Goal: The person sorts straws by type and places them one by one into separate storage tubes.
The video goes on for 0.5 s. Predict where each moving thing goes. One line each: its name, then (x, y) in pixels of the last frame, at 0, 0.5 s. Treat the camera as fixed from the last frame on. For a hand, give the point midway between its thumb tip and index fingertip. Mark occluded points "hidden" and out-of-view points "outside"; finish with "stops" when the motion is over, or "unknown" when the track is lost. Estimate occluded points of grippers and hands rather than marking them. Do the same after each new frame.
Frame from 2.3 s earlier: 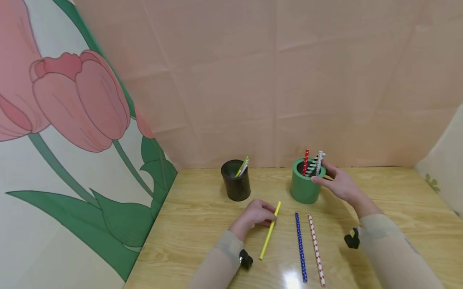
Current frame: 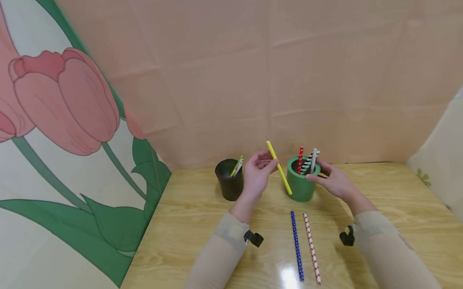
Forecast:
yellow straw: (279, 168) (285, 151)
left hand: (285, 156) (289, 142)

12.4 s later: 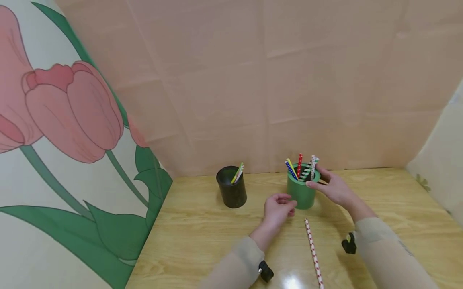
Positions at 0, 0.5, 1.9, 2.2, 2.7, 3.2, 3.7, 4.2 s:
white straw with red hearts: (314, 254) (315, 254) (303, 254) (300, 251) (295, 236) (290, 207) (284, 163) (288, 161)
left hand: (303, 200) (321, 230) (317, 242) (319, 241) (312, 225) (300, 196) (289, 156) (294, 154)

